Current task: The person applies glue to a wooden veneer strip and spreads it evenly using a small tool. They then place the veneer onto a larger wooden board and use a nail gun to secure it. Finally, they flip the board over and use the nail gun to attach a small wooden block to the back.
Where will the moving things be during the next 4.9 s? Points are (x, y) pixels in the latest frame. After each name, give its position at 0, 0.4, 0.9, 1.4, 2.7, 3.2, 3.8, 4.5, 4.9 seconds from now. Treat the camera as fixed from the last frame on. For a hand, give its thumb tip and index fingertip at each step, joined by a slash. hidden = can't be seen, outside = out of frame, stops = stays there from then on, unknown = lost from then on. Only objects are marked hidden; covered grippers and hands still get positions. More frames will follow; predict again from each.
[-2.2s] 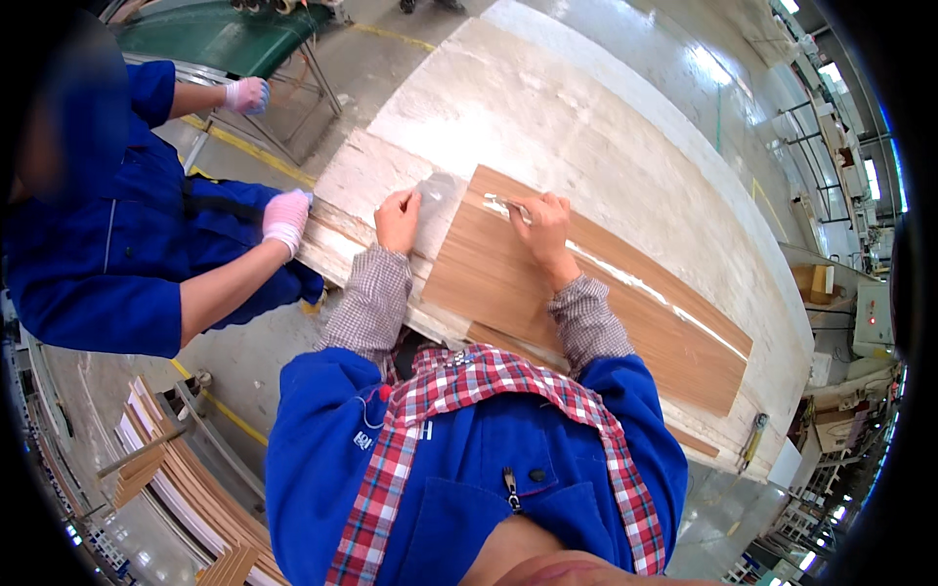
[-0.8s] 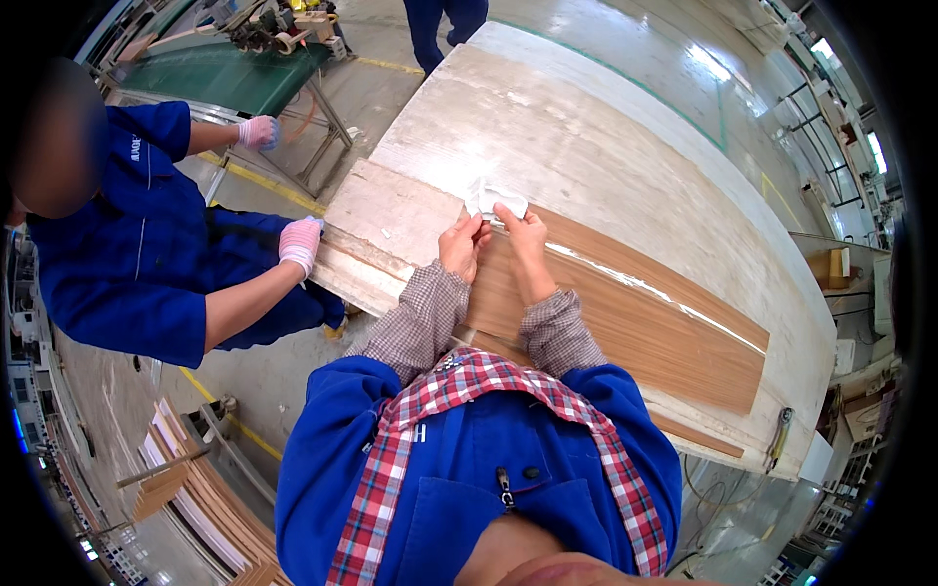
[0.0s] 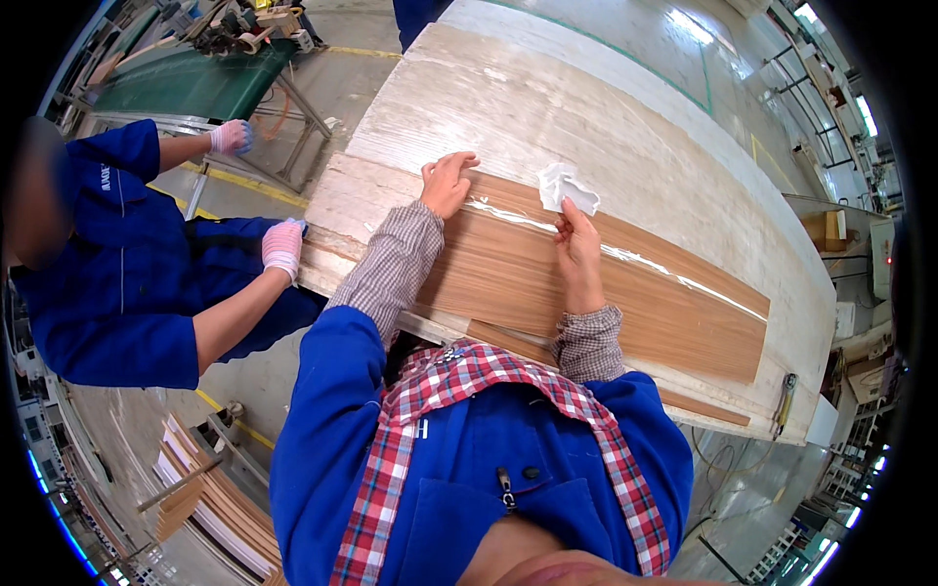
crumpled white glue wipe: (566, 190) (593, 220) (593, 221) (603, 226) (618, 248) (623, 264) (658, 370) (571, 321) hidden
left hand: (465, 184)/(472, 152) (454, 213)/(491, 191) (445, 207)/(489, 196) (425, 218)/(454, 188) (446, 216)/(488, 186) (431, 195)/(413, 178) (429, 164)/(424, 145) (403, 318)/(399, 325) (443, 312)/(430, 316)
right hand: (567, 201)/(565, 209) (592, 232)/(593, 239) (593, 234)/(591, 238) (601, 236)/(600, 241) (618, 259)/(614, 261) (623, 274)/(619, 275) (652, 375)/(649, 375) (567, 326)/(567, 327) (549, 291)/(551, 295)

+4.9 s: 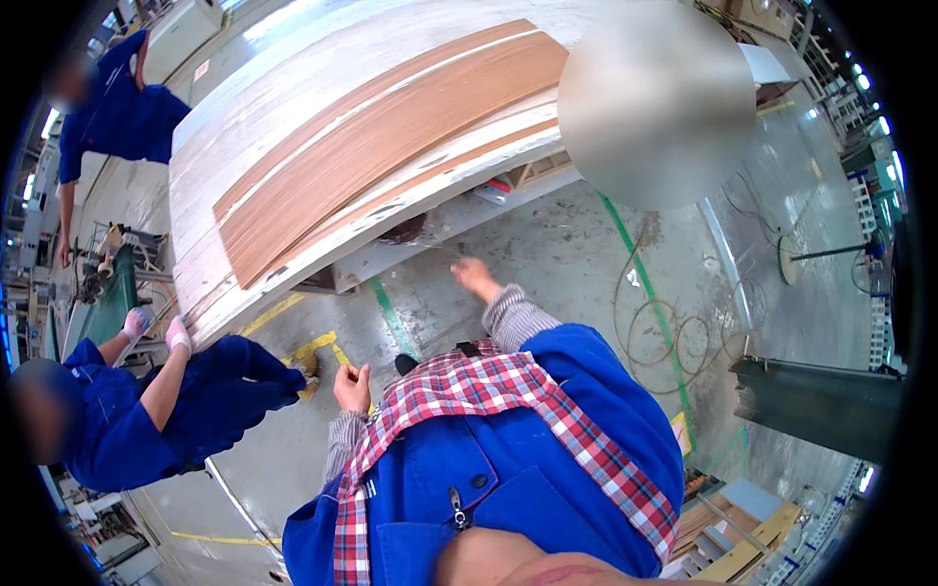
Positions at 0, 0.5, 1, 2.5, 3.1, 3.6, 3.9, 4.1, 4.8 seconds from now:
long narrow veneer strip: (447, 166) (447, 166) (447, 166) (461, 162) (375, 123) (383, 126) (392, 139) (397, 139) (393, 162)
left hand: (363, 366)/(355, 379) (451, 270)/(444, 287) (547, 151)/(551, 134) (476, 176)/(457, 178) (379, 136)/(365, 124) (378, 130)/(365, 122) (366, 137)/(355, 126) (367, 144)/(356, 132) (368, 157)/(356, 147)
right hand: (450, 267)/(457, 268) (547, 278)/(541, 299) (579, 194)/(538, 152) (547, 125)/(538, 103) (476, 87)/(454, 66) (464, 87)/(452, 75) (446, 97)/(438, 83) (447, 102)/(439, 88) (451, 106)/(442, 94)

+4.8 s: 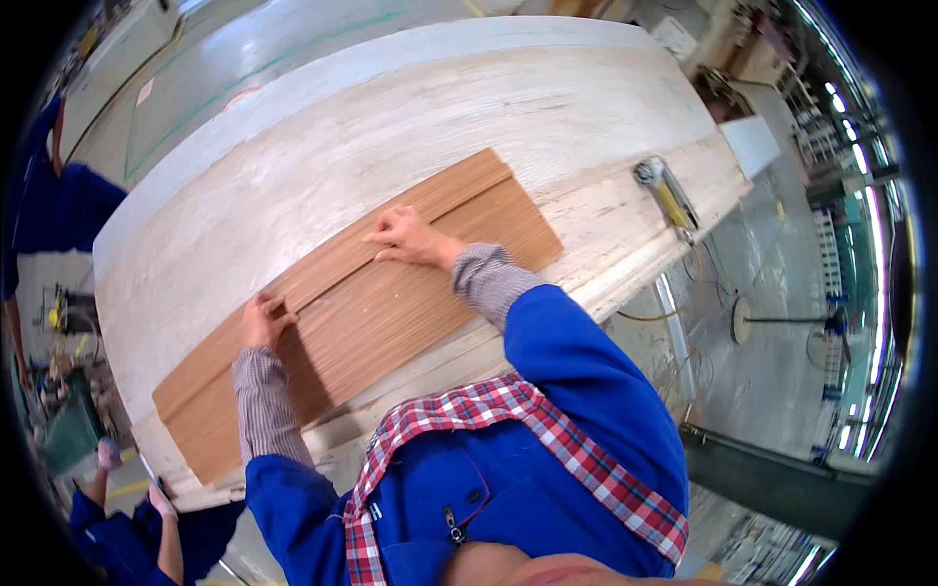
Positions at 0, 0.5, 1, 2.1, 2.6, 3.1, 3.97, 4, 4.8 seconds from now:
long narrow veneer strip: (330, 271) (310, 274) stops
pneumatic nail gun: (667, 193) (667, 193) (654, 185) (551, 151) (547, 151) (545, 152) (194, 353) (174, 367) (142, 421)
left hand: (292, 321)/(279, 302) (410, 270)/(385, 236) (475, 226)/(437, 202) (479, 227)/(455, 216) (481, 224)/(457, 217) (481, 222)/(458, 217) (237, 359)/(213, 361) stops
right hand: (380, 261)/(370, 241) (562, 220)/(566, 201) (649, 202)/(656, 189) (558, 167)/(545, 166) (554, 163)/(552, 164) (553, 162)/(553, 161) (222, 336)/(231, 328) (201, 346)/(209, 338) (154, 397)/(156, 393)

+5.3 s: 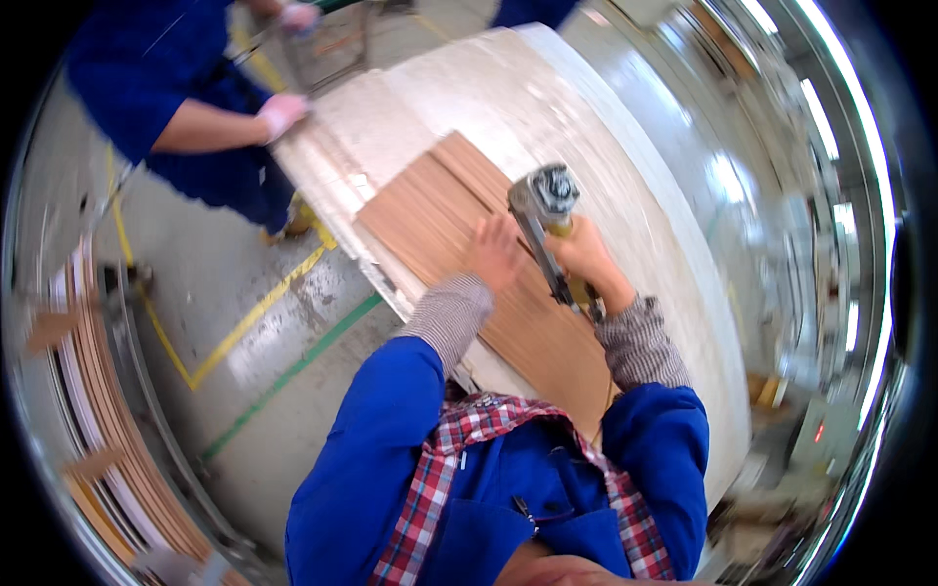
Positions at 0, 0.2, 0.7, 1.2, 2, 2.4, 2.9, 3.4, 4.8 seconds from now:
wood-grain board with white back: (506, 293) (506, 293) (535, 312) (532, 306) (661, 432) (653, 460) (643, 462) (649, 478) (619, 513)
pneumatic nail gun: (550, 227) (616, 407) (530, 546) (543, 555) (584, 580) (579, 581) (583, 584) (607, 573) (656, 523)
left hand: (521, 257)/(512, 224) (522, 264)/(522, 234) (603, 333)/(599, 301) (602, 310)/(592, 280) (665, 475)/(669, 472) (647, 505)/(650, 500) (686, 457)/(679, 437) (634, 514)/(649, 496) (491, 548)/(484, 549)
right hand: (549, 238)/(547, 233) (604, 422)/(608, 413) (518, 544)/(515, 547) (536, 555)/(531, 556) (580, 578)/(578, 578) (576, 579)/(572, 580) (578, 584)/outside (596, 575)/(598, 571) (656, 523)/(656, 523)

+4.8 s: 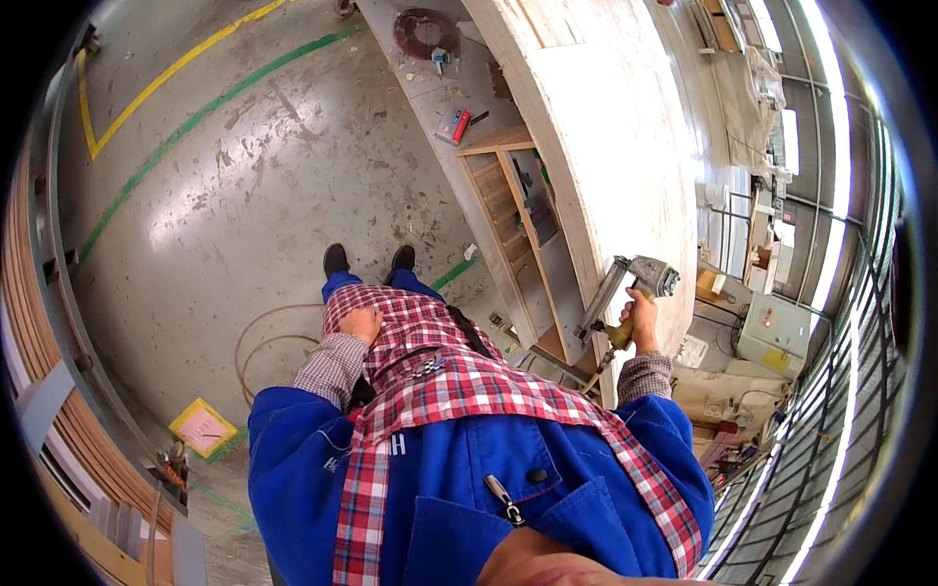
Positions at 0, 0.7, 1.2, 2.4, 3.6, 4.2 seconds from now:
pneumatic nail gun: (630, 293) (639, 292) (639, 329) (639, 347) (633, 382) (646, 359)
left hand: (381, 314)/(368, 319) (397, 325)/(395, 328) (432, 367)/(427, 366) (447, 369)/(444, 370) (554, 270)/(555, 264) (532, 294)/(547, 275)
right hand: (630, 291)/(629, 295) (640, 285)/(634, 286) (637, 325)/(638, 325) (644, 347)/(640, 343) (629, 393)/(630, 390) (640, 373)/(638, 371)

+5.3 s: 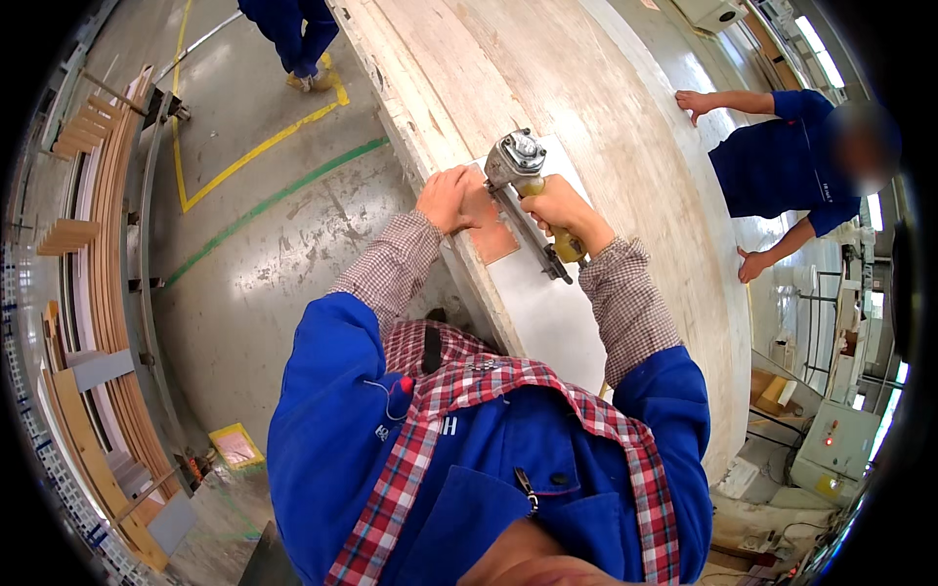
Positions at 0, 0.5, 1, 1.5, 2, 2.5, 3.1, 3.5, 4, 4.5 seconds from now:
pneumatic nail gun: (528, 190) (547, 242) (590, 350) (615, 431) (624, 476) (631, 511) (635, 529) (651, 520) (641, 516) (638, 524)
small wooden block: (488, 227) (509, 275) (556, 373) (589, 450) (604, 492) (613, 524) (615, 534) (618, 538) (666, 442) (676, 427)
left hand: (475, 226)/(467, 172) (486, 263)/(502, 204) (520, 348)/(542, 301) (539, 426)/(572, 383) (559, 472)/(590, 435) (577, 506)/(604, 474) (587, 514)/(604, 491) (607, 503)/(614, 493) (652, 412)/(649, 400) (626, 355)/(629, 341)
right hand: (527, 204)/(532, 210) (542, 255)/(548, 261) (581, 362)/(583, 363) (602, 436)/(603, 433) (610, 482)/(612, 475) (620, 513)/(621, 506) (625, 530)/(627, 521) (641, 517)/(662, 510) (625, 510)/(649, 507) (603, 498)/(617, 503)

